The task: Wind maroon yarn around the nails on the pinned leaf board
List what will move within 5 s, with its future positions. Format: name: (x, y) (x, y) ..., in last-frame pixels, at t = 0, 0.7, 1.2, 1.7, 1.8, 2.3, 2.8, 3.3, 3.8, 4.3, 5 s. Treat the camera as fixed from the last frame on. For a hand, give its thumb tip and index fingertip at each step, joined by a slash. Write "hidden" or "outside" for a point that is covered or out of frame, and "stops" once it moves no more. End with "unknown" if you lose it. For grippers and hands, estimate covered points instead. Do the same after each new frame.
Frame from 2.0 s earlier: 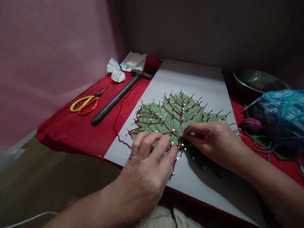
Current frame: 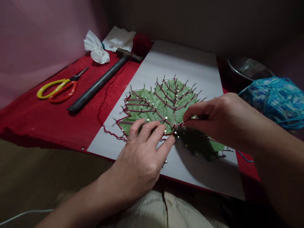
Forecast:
maroon yarn strand: (181, 124) (179, 122) (172, 121) (175, 127) stops
left hand: (163, 150)/(172, 138) (163, 151)/(172, 138) (165, 151)/(172, 139) (165, 150)/(173, 139) (166, 151)/(174, 138) (167, 149)/(175, 143) (169, 151)/(177, 142) (169, 150)/(174, 144) (170, 149)/(174, 147) (160, 149)/(175, 141) (169, 151)/(172, 133)
right hand: (186, 121)/(186, 126) (186, 118)/(183, 123) (176, 117)/(174, 121) (186, 127)/(175, 131) (186, 127)/(176, 132) (185, 130)/(176, 133) (186, 128)/(177, 130) (185, 131)/(174, 132) (184, 131)/(175, 133) (184, 131)/(174, 134) (186, 131)/(173, 133)

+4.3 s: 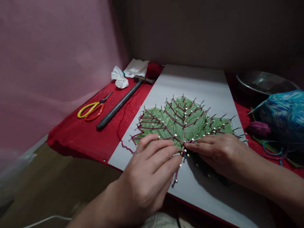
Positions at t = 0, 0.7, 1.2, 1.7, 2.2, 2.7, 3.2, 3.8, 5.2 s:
maroon yarn strand: (185, 146) (185, 145) (186, 145) (196, 142) (198, 136) (194, 143) (191, 142) (192, 142) (208, 173)
left hand: (170, 166)/(184, 159) (180, 169)/(182, 150) (184, 169)/(185, 148) (184, 166)/(183, 148) (184, 166)/(183, 150) (184, 166)/(182, 150) (184, 166)/(182, 150) (188, 168)/(190, 144) (191, 168)/(191, 146)
right hand: (195, 149)/(185, 151) (197, 149)/(184, 149) (197, 148)/(189, 152) (207, 142)/(200, 148) (203, 134)/(198, 138) (204, 146)/(197, 148) (207, 149)/(194, 149) (207, 151)/(193, 147) (227, 187)/(211, 179)

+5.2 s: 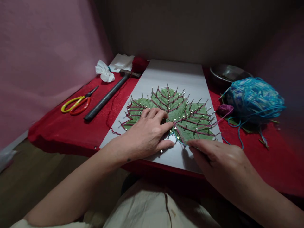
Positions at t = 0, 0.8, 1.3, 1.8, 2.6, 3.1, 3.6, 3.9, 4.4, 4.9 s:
maroon yarn strand: (186, 143) (189, 147) (192, 144) (185, 120) (178, 122) (182, 121) (175, 119) (175, 119) (173, 118) (171, 118)
left hand: (174, 142)/(173, 126) (178, 153)/(181, 137) (183, 161)/(184, 144) (184, 164)/(184, 144) (182, 160)/(186, 143) (182, 164)/(185, 144) (180, 162)/(185, 143) stops
right hand: (199, 149)/(189, 148) (198, 152)/(194, 158) (200, 148)/(197, 151) (191, 116)/(187, 122) (185, 120)/(181, 125) (186, 118)/(182, 121) (179, 117)/(175, 120) (179, 116)/(175, 119) stops

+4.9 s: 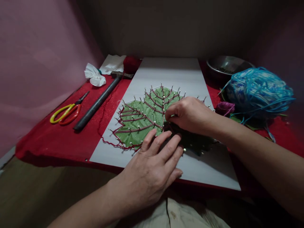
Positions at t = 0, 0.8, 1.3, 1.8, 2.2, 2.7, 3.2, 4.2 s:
maroon yarn strand: (166, 120) (173, 126) (176, 126) (185, 131) (185, 131) (185, 127) (177, 125) (183, 129)
left hand: (179, 170)/(183, 149) (169, 140)/(171, 126) (166, 123)/(166, 128) (170, 123)/(169, 128) (176, 123)/(169, 127) (175, 126)/(170, 127) (175, 123)/(170, 126) (176, 125)/(177, 128)
right hand: (173, 117)/(168, 122) (183, 127)/(179, 132) (186, 130)/(181, 133) (197, 131)/(192, 137) (195, 134)/(197, 141) (193, 126)/(200, 132) (183, 126)/(184, 131) (197, 134)/(190, 137)

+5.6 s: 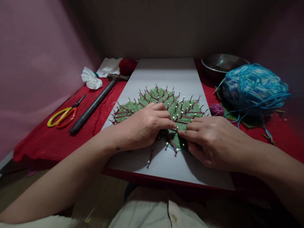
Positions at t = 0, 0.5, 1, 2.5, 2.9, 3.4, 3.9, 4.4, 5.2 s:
maroon yarn strand: (178, 131) (186, 134) (197, 134) (193, 133) (210, 135) (215, 134) (216, 133) (214, 131) (209, 137)
left hand: (162, 126)/(177, 132) (167, 131)/(179, 137) (164, 131)/(180, 136) (174, 135)/(186, 133) stops
right hand: (189, 140)/(187, 144) (194, 140)/(192, 144) (204, 129)/(206, 137) (206, 137)/(198, 141) (223, 137)/(216, 139) (225, 135)/(221, 142) (226, 130)/(219, 136) (219, 130)/(216, 136) (219, 145)/(210, 141)

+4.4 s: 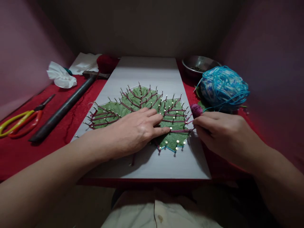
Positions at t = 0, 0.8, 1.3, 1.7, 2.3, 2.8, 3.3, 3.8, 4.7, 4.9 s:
maroon yarn strand: (193, 127) (189, 133) (190, 132) (190, 132) (194, 130) (195, 130) (190, 127) (194, 127) (191, 131) (190, 131)
small magenta yarn ball: (197, 110) (197, 110) (197, 110) (197, 110) (197, 110) (197, 110) (202, 124) (201, 121) (201, 118) (201, 118)
left hand: (156, 133)/(171, 130) (157, 132)/(169, 130) (156, 132)/(170, 130) (154, 127)/(170, 129) (193, 123)/(186, 128) (192, 122)/(189, 127) (177, 127)/(170, 128) (200, 81)/(197, 82) (169, 129)/(166, 130) (164, 122)/(169, 124)
right hand: (197, 126)/(195, 131) (198, 140)/(191, 137) (197, 141)/(191, 134) (197, 140)/(191, 138) (201, 140)/(195, 148) (200, 141)/(195, 148) (197, 141)/(191, 140) (199, 140)/(192, 141) (200, 139)/(192, 137) (201, 139)/(192, 136)

